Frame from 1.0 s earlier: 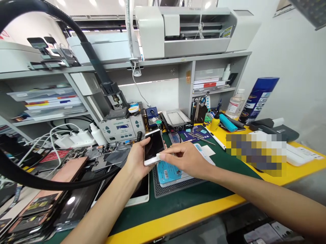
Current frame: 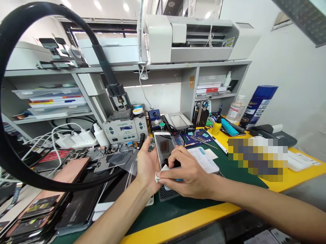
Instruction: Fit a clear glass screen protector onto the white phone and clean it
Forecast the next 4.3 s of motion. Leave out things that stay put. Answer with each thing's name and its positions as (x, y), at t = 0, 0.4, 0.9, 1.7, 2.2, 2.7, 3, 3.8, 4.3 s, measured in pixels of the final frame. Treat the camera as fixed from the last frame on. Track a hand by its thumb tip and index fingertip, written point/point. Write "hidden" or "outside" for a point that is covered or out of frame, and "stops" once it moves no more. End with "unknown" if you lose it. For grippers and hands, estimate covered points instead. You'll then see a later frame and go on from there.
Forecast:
white smartphone: (166, 152) (173, 156) (180, 168) (181, 171) stops
small white-green cleaning cloth: (158, 176) (162, 164) (173, 143) (179, 134) stops
left hand: (152, 138)/(172, 137) (158, 138)/(177, 140) (173, 141)/(190, 146) (185, 149)/(191, 152) (188, 163)/(188, 154) (186, 160)/(188, 153) (186, 160)/(189, 154) (186, 158)/(189, 154) (185, 157)/(188, 153)
right hand: (163, 179)/(159, 177) (166, 163)/(162, 163) (177, 145)/(172, 144) (180, 135)/(179, 137) stops

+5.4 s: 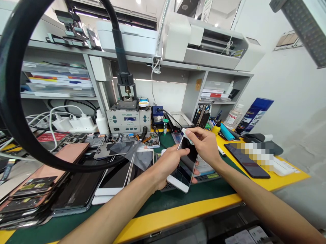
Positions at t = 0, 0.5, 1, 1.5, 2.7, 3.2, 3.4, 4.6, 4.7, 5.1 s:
white smartphone: (184, 163) (184, 162) (183, 163) (183, 163) (183, 164) (178, 155) (176, 152) (162, 143) (161, 141) (163, 137)
small white-green cleaning cloth: (184, 131) (184, 132) (184, 132) (184, 132) (182, 133) (184, 131) (185, 129) (184, 151) (186, 151) (182, 150)
left hand: (191, 149)/(192, 148) (190, 147)/(191, 148) (191, 147)/(190, 149) (190, 149)/(191, 150) (186, 144)/(191, 152) (177, 133)/(189, 144) (173, 132)/(189, 143) (161, 131)/(171, 133) (159, 129)/(170, 131) (158, 129)/(171, 130)
right hand: (187, 132)/(185, 134) (187, 132)/(184, 134) (186, 132)/(184, 133) (186, 132)/(184, 133) (184, 134)/(182, 134) (186, 130)/(184, 133) (187, 129)/(185, 132) (181, 152)/(184, 153) (182, 152)/(185, 154) (177, 146)/(183, 154)

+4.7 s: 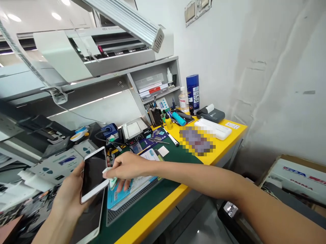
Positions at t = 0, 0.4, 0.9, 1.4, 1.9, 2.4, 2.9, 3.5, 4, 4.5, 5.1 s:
white smartphone: (95, 174) (99, 167) (97, 171) (93, 172) (93, 173) (93, 173) (92, 175) (88, 175) (86, 180) (87, 175) (86, 178)
small white-green cleaning cloth: (110, 178) (113, 174) (103, 186) (97, 191) (87, 206) (97, 194) (85, 208) (88, 209) (86, 193) (86, 195) (88, 187)
left hand: (87, 162)/(106, 156) (90, 161)/(106, 155) (83, 167)/(101, 157) (77, 173)/(89, 163) (74, 174)/(95, 162) (75, 172)/(89, 164) (74, 172)/(90, 167) (76, 168)/(88, 169) (80, 170)/(89, 178) (78, 169)/(95, 175) (73, 174)/(98, 174)
right hand: (98, 185)/(113, 179) (105, 174)/(115, 179) (96, 189)/(114, 188) (91, 195)/(102, 185) (86, 213)/(91, 199) (96, 197)/(104, 191) (81, 213)/(93, 202) (86, 215)/(95, 206) (84, 199)/(93, 192) (84, 201)/(95, 197) (84, 193)/(95, 189)

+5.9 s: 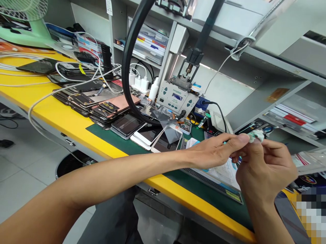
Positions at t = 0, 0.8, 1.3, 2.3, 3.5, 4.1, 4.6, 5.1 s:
white smartphone: (241, 141) (258, 145) (251, 138) (220, 136) (215, 135) (214, 134) (213, 135) (211, 137)
small white-green cleaning cloth: (256, 136) (281, 135) (272, 130) (241, 133) (229, 137) (227, 138) stops
left hand: (253, 135)/(246, 157) (261, 149)/(255, 146) (251, 136)/(253, 144) (223, 114)/(242, 143) (214, 114)/(240, 135) (217, 113)/(230, 135) (215, 115)/(229, 135) (212, 115)/(215, 131)
right hand: (249, 138)/(254, 144) (283, 140)/(275, 141) (270, 133)/(266, 145) (236, 134)/(237, 142) (224, 137)/(227, 148) (222, 139)/(225, 149) stops

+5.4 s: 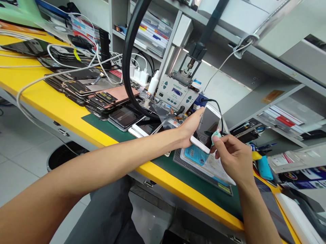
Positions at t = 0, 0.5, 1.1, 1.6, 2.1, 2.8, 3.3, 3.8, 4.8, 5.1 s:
white smartphone: (206, 129) (202, 125) (199, 123) (201, 126) (205, 130) (214, 138) (217, 141) (230, 146) (226, 140) (220, 135)
small white-green cleaning cloth: (216, 137) (210, 141) (202, 141) (197, 146) (200, 146) (216, 133) (225, 128) (253, 122) (249, 127) (246, 127)
left hand: (206, 109)/(221, 121) (199, 106)/(215, 117) (196, 105)/(209, 117) (202, 108)/(209, 123) unknown
right hand: (213, 138)/(216, 150) (209, 144)/(211, 155) (200, 147)/(205, 158) (193, 153)/(197, 158) (200, 153)/(202, 156) (215, 137)/(214, 133) (226, 134)/(222, 129) (256, 131)/(254, 121) (255, 130)/(242, 127) (250, 130)/(238, 134)

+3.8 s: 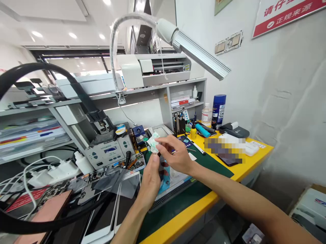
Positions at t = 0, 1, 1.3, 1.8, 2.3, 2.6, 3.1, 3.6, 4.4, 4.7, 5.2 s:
white smartphone: (160, 166) (155, 164) (151, 164) (150, 164) (148, 164) (145, 163) (140, 162) (137, 161) stops
small white-green cleaning cloth: (153, 143) (162, 138) (161, 140) (158, 149) (155, 160) (153, 167) (152, 173) (150, 174) stops
left hand: (158, 153)/(167, 154) (150, 149)/(165, 154) (143, 148)/(160, 148) (142, 149)/(156, 150) (139, 152)/(149, 153) (136, 152)/(148, 152) (129, 152)/(146, 147) (124, 154)/(140, 147) (123, 154)/(140, 147) (122, 154)/(139, 147) (121, 154)/(138, 148)
right hand: (159, 147)/(154, 141) (163, 139)/(161, 140) (162, 141)/(164, 145) (159, 152)/(166, 155) (155, 163)/(164, 165) (154, 171)/(163, 173) (152, 178)/(161, 183) (149, 180)/(159, 188) (147, 184)/(158, 192) stops

